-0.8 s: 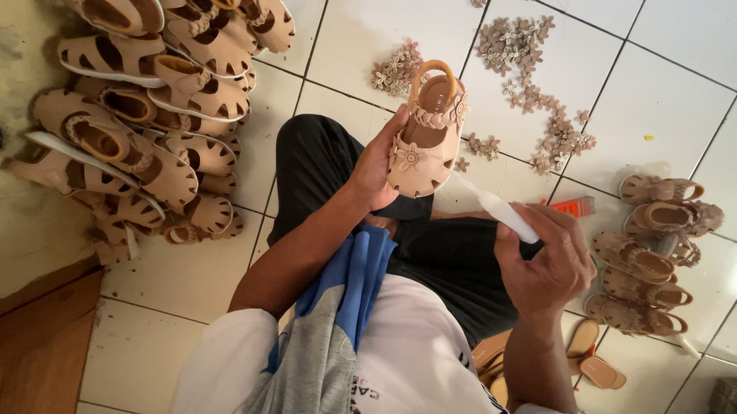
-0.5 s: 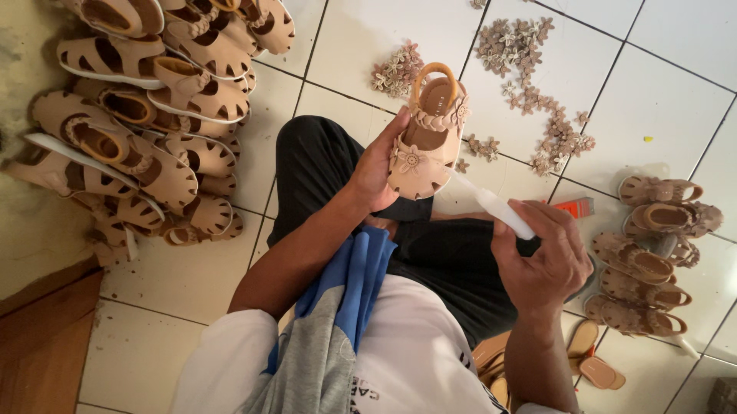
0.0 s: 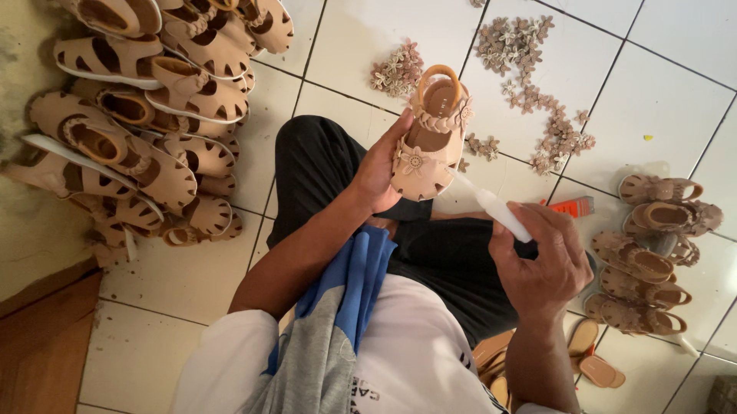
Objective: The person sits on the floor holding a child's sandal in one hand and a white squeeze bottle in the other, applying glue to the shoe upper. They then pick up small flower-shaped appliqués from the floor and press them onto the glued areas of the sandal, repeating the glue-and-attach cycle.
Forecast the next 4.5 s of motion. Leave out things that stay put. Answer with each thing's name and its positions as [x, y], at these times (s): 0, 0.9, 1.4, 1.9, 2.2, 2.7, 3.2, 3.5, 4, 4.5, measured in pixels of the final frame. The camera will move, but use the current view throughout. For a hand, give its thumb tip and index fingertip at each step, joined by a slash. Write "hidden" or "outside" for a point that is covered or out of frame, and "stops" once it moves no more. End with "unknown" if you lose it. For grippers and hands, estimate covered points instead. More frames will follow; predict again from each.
beige child's sandal: [431, 136] [435, 131] [435, 132] [434, 133] [434, 134] [422, 127] [389, 109] [382, 107] [379, 110] [366, 111]
white glue squeeze bottle: [502, 214] [511, 219] [508, 218] [506, 221] [503, 220] [520, 213] [504, 133] [483, 103] stops
left hand: [406, 116]/[444, 118] [407, 112]/[446, 113] [407, 113]/[447, 116] [405, 113]/[447, 118] [406, 114]/[446, 118] [395, 110]/[428, 106] [360, 92]/[394, 86] [355, 94]/[383, 83] [352, 99]/[380, 88] [337, 100]/[366, 87]
right hand: [506, 213]/[516, 211] [515, 216]/[527, 213] [511, 215]/[524, 210] [507, 216]/[521, 211] [506, 215]/[516, 209] [519, 214]/[534, 204] [498, 135]/[509, 133] [482, 106]/[497, 105] [467, 116]/[472, 113] [409, 91]/[417, 90]

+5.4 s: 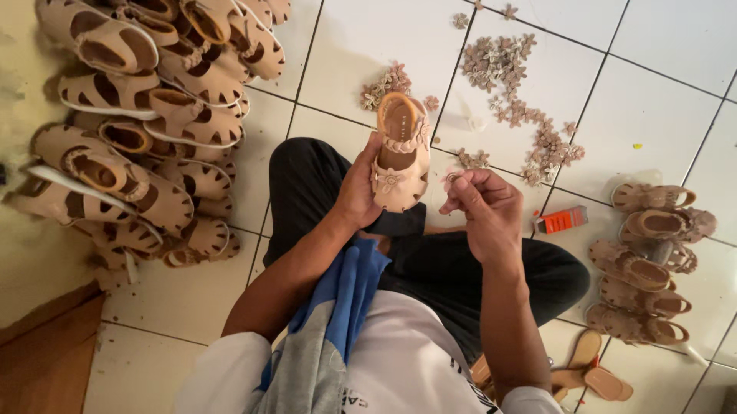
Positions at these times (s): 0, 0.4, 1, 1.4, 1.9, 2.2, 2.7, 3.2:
small pink flower appliqué: [450, 179] [433, 180] [471, 177] hidden hidden hidden hidden hidden
small tan flower appliqué: [452, 180] [452, 180] [452, 180] [452, 179] [443, 187] [428, 183] [422, 187] [420, 188]
right hand: [461, 180]/[457, 184] [445, 186]/[438, 186] [455, 169]/[466, 168] [443, 172]/[456, 172] [455, 190]/[453, 190] [441, 183]/[437, 189] [432, 187]/[433, 189] [429, 190]/[433, 190]

